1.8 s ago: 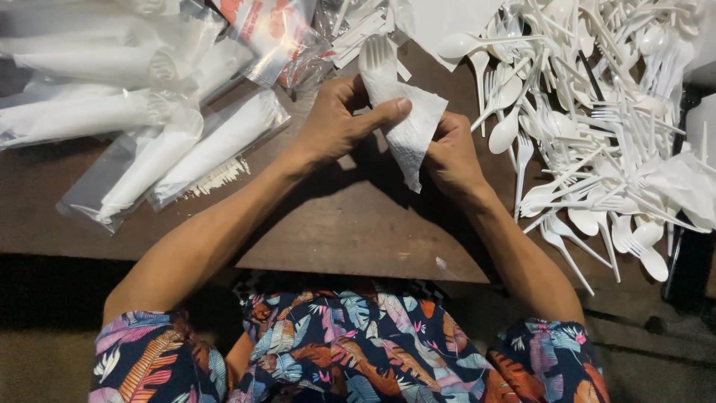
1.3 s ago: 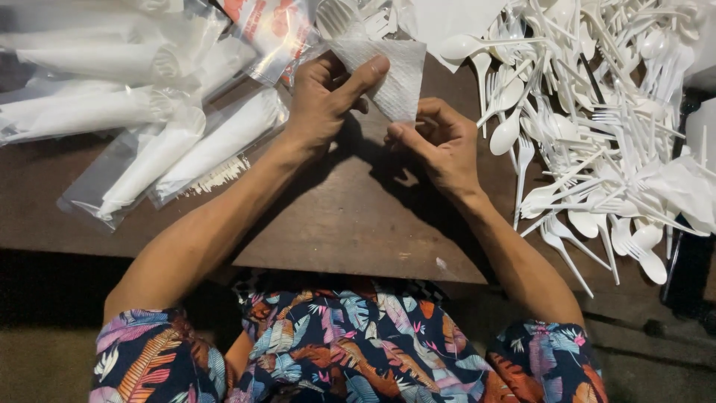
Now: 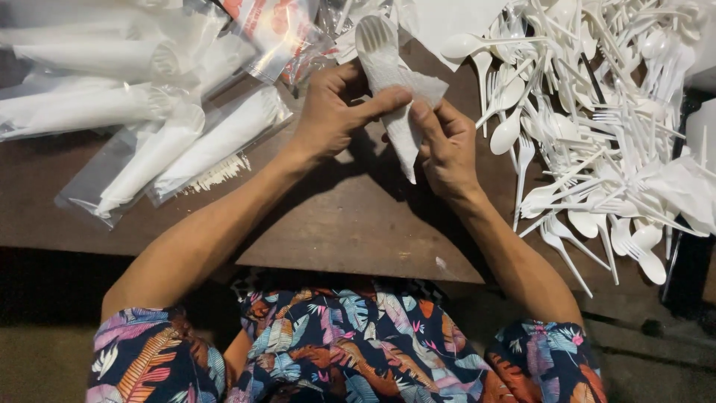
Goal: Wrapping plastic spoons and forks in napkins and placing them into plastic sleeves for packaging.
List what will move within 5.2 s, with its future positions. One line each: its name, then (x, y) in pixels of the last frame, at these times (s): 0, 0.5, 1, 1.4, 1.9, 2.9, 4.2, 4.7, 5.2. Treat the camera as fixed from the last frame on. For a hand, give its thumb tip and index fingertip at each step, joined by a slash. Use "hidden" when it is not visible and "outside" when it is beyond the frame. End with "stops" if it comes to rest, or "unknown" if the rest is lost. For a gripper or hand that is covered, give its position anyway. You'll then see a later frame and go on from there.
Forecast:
napkin-wrapped spoon and fork: (395, 98) (396, 107) (388, 91) (396, 86) (394, 144) (405, 135) (392, 131) stops
clear plastic sleeve: hidden hidden hidden hidden hidden hidden (291, 34) (296, 36) outside
left hand: (405, 96)/(400, 83) (412, 112)/(413, 73) (406, 94)/(397, 77) (407, 97)/(397, 73) (397, 156)/(400, 89) (400, 147)/(393, 137) (280, 19)/(275, 21) (264, 72)/(271, 47) (268, 34)/outside
right hand: (417, 111)/(408, 106) (414, 109)/(394, 105) (403, 117)/(394, 114) (398, 120)/(397, 118) (411, 129)/(416, 109) (414, 148)/(417, 140) (307, 43)/(305, 25) (317, 56)/(318, 44) outside

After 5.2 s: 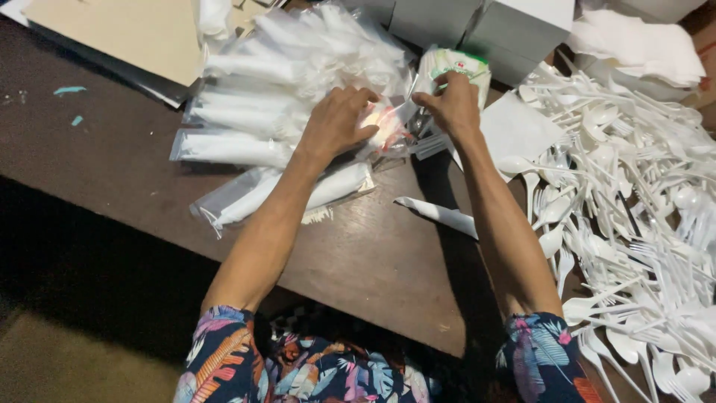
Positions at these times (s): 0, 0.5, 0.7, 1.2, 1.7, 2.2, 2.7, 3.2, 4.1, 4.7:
clear plastic sleeve: (405, 110) (417, 116) (429, 140) (435, 155) (437, 156) (464, 138) (478, 132) (480, 136) (497, 141) (491, 144)
left hand: (373, 128)/(373, 100) (434, 125)/(432, 95) (458, 123)/(452, 112) (482, 130)/(480, 124) (474, 141)/(478, 143) (487, 122)/(489, 112) (493, 107)/(492, 104) (504, 106)/(499, 103) (486, 169)/(503, 132) (485, 169)/(494, 151)
right hand: (419, 92)/(436, 87) (437, 113)/(435, 102) (464, 119)/(466, 108) (511, 122)/(520, 104) (519, 149)/(509, 132) (518, 145)/(508, 133) (515, 137)/(515, 119) (514, 132)/(517, 115) (519, 164)/(519, 130) (508, 164)/(508, 135)

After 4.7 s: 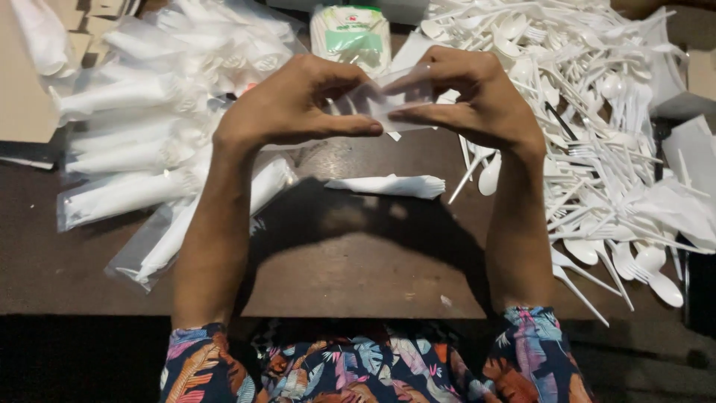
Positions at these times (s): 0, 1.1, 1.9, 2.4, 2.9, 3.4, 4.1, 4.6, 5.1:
napkin-wrapped spoon and fork: (387, 186) (387, 186) (385, 186) (388, 174) (490, 99) (476, 119) (439, 131) (431, 137) (418, 97)
clear plastic sleeve: (375, 103) (348, 79) (348, 79) (350, 78) (343, 79) (354, 87) (385, 126) (385, 150) (338, 144)
left hand: (376, 133)/(383, 109) (340, 98)/(338, 59) (345, 101)/(333, 80) (344, 113)/(345, 76) (338, 114)/(339, 69) (346, 122)/(345, 80) (368, 156)/(378, 111) (400, 165)/(397, 129) (386, 114)/(384, 107)
right hand: (400, 119)/(388, 88) (391, 166)/(393, 162) (390, 193)/(394, 185) (400, 180)/(400, 168) (511, 117)/(518, 88) (501, 126)/(499, 102) (470, 149)/(470, 124) (443, 153)/(446, 110) (476, 86)/(483, 22)

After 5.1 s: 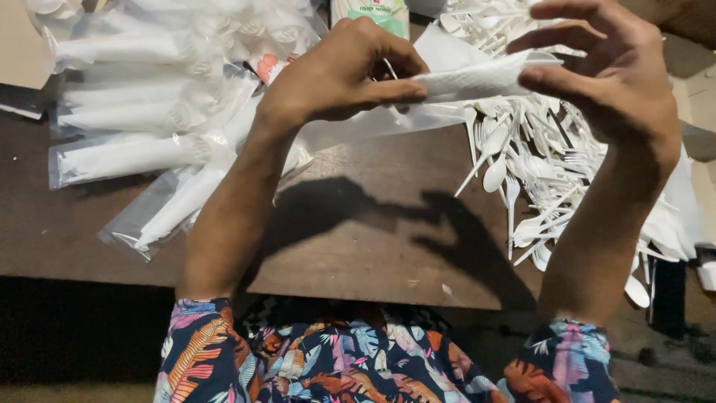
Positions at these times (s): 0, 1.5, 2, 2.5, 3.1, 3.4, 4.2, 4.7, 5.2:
napkin-wrapped spoon and fork: (475, 82) (394, 98) (375, 108) (367, 114) (365, 93) (307, 78) (223, 115) (232, 107) (232, 107)
clear plastic sleeve: (375, 123) (375, 106) (373, 110) (368, 115) (366, 93) (308, 77) (223, 115) (232, 107) (232, 107)
white square paper napkin: (447, 50) (447, 50) (447, 50) (447, 50) (447, 50) (447, 50) (447, 50) (447, 50) (463, 64)
left hand: (429, 98)/(426, 91) (426, 91)/(437, 41) (427, 83)/(434, 45) (424, 80)/(433, 44) (374, 104)/(371, 79) (294, 85)/(283, 62) (91, 26)/(78, 5) (407, 111)/(406, 103) (396, 113)/(391, 102)
right hand: (520, 79)/(532, 18) (455, 69)/(467, 51) (436, 78)/(437, 71) (433, 82)/(453, 54) (431, 66)/(438, 60) (367, 67)/(376, 64) (258, 81)/(265, 80) (529, 110)/(533, 104) (462, 63)/(489, 57)

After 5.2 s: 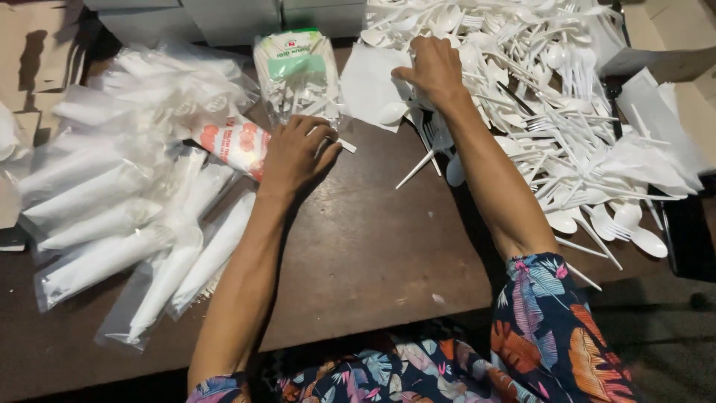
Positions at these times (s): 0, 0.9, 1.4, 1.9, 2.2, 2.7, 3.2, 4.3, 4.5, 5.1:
white square paper napkin: (377, 85) (338, 134) (346, 207) (345, 216) (347, 224) (352, 216) stops
left hand: (338, 145)/(330, 136) (328, 144)/(311, 97) (322, 207)/(318, 182) (335, 203)/(325, 168) (364, 234)/(353, 193) (353, 245)/(345, 185) (348, 250)/(342, 179) (352, 250)/(353, 183) (352, 250)/(353, 186) (393, 194)/(391, 162)
right hand: (392, 74)/(415, 62) (390, 109)/(402, 94) (379, 184)/(380, 174) (381, 194)/(377, 172) (380, 197)/(377, 172) (383, 202)/(381, 190) (423, 139)/(423, 129) (461, 115)/(460, 116) (475, 104)/(492, 64) (492, 90)/(490, 93)

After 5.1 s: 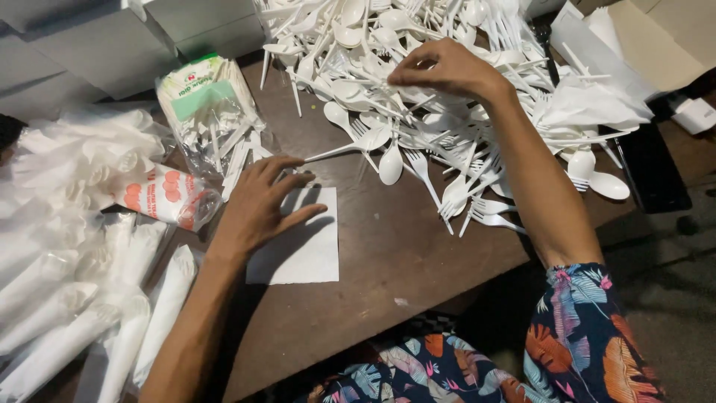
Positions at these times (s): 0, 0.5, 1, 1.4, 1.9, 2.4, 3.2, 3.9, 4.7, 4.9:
white plastic fork: hidden (406, 65) (424, 55) (401, 45) (361, 83) (282, 102) (229, 93) (193, 204) (204, 209) (203, 210)
white plastic spoon: hidden hidden hidden hidden hidden (357, 99) (357, 67) (315, 154) (291, 239) (294, 242)
left hand: (322, 210)/(311, 177) (356, 149)/(353, 127) (349, 154)/(340, 134) (346, 158)/(338, 138) (347, 138)/(340, 101) (289, 113)/(308, 112) (233, 107)/(265, 99) (229, 237)/(195, 224) (251, 258)/(205, 225) (251, 260)/(202, 229)
right hand: (392, 76)/(400, 75) (407, 76)/(405, 60) (403, 38)/(412, 39) (393, 25)/(398, 11) (364, 33)/(368, 19) (360, 106)/(364, 95) (357, 81)/(357, 59) (320, 161)/(316, 152) (307, 237)/(285, 233) (313, 239)/(289, 236)

